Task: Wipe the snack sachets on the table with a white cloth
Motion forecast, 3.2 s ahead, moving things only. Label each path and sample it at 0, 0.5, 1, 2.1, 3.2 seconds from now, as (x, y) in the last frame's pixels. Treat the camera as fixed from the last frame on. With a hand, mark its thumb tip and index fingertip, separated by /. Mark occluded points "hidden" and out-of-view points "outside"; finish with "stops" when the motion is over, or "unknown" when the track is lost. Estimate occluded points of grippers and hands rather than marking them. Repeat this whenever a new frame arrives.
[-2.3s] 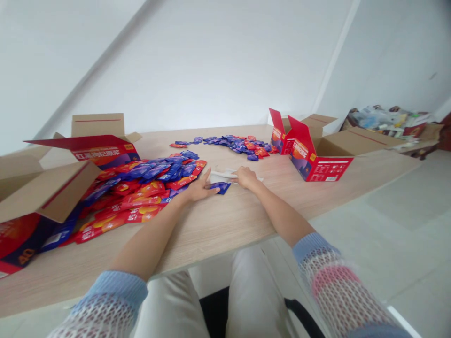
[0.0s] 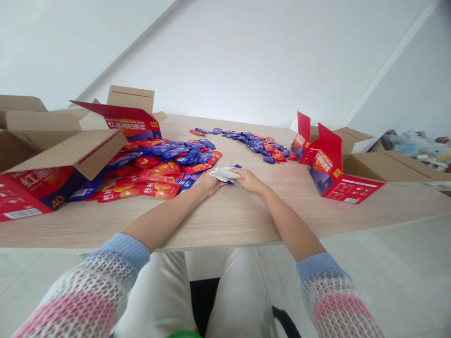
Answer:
white cloth: (225, 175) (237, 171) (225, 176) (224, 176) (225, 179)
left hand: (224, 168)/(230, 168) (227, 178)/(233, 169) unknown
right hand: (233, 180)/(223, 174) (244, 178)/(234, 172) (231, 182)/(224, 182) (228, 183)/(223, 173) (227, 180)/(225, 181)

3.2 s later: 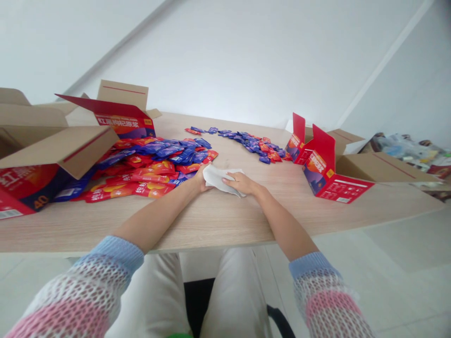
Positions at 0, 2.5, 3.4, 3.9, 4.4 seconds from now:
white cloth: (221, 179) (230, 170) (223, 169) stops
left hand: (216, 164)/(227, 170) (218, 170)/(222, 166) (218, 167)/(222, 165) (221, 174)/(220, 169) (215, 170)/(220, 166)
right hand: (223, 180)/(221, 181) (217, 178)/(218, 167) (219, 178)/(215, 166) (217, 183)/(213, 168) (216, 187)/(211, 170)

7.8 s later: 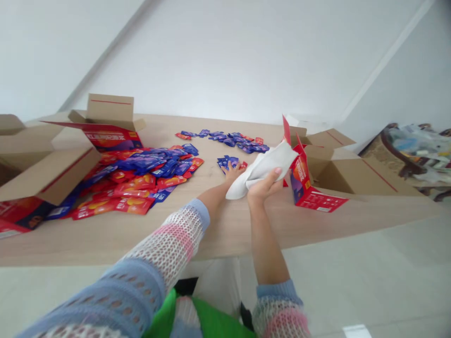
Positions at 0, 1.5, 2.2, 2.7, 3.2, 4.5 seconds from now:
white cloth: (262, 169) (200, 181) (227, 188) (208, 191) (202, 194) (204, 184)
blue snack sachet: hidden hidden (206, 197) (194, 207) (192, 206) (192, 198)
right hand: (277, 169)/(265, 163) (207, 190)/(207, 172) (220, 194)/(222, 185) (214, 201)/(199, 197) (202, 199)/(192, 193) (199, 197)/(194, 187)

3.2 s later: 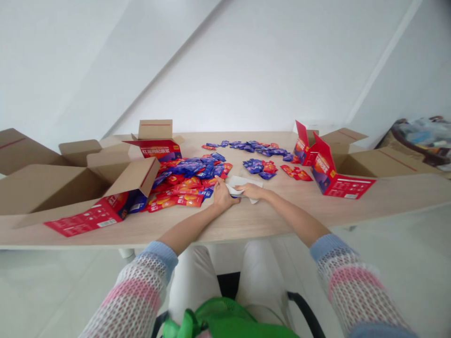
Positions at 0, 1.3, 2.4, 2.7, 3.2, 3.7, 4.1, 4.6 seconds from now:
white cloth: (242, 187) (243, 179) (247, 180) (258, 175) (245, 181) (253, 177) (245, 180) (248, 179)
blue snack sachet: (235, 197) (235, 190) (237, 187) (241, 186) (241, 187) (240, 188) (236, 192) (239, 190)
left hand: (241, 197)/(223, 174) (240, 192)/(223, 170) (241, 195)/(229, 171) (241, 194)/(231, 174) stops
right hand: (243, 191)/(232, 187) (240, 190)/(234, 183) (259, 187)/(244, 188) (266, 180)/(254, 179) (246, 193)/(233, 189) (258, 186)/(248, 182) (240, 192)/(234, 188) (248, 187)/(245, 187)

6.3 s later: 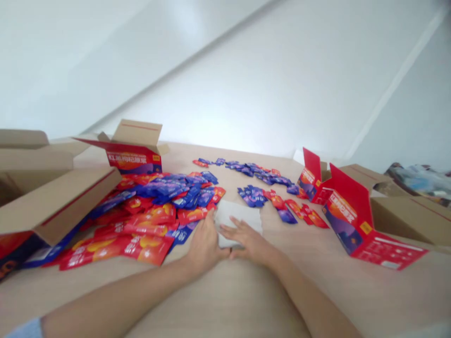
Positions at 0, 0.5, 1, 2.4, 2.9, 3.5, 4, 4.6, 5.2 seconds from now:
white cloth: (236, 223) (235, 225) (237, 225) (245, 217) (238, 220) (249, 220) (240, 226) (244, 219) (236, 225)
left hand: (233, 249)/(217, 211) (225, 241)/(212, 208) (225, 246)/(216, 205) (229, 245)/(215, 206) stops
right hand: (229, 261)/(219, 231) (231, 244)/(218, 235) (242, 244)/(218, 243) (242, 229)/(241, 220) (230, 243)/(225, 230) (245, 235)/(242, 226) (234, 245)/(224, 235) (239, 230)/(237, 217) (230, 247)/(227, 238)

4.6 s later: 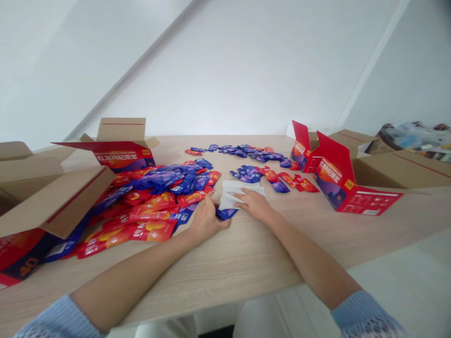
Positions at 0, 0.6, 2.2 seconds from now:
white cloth: (239, 195) (231, 201) (237, 195)
right hand: (235, 205)/(233, 195) (227, 219)/(224, 213) (231, 208)/(229, 200)

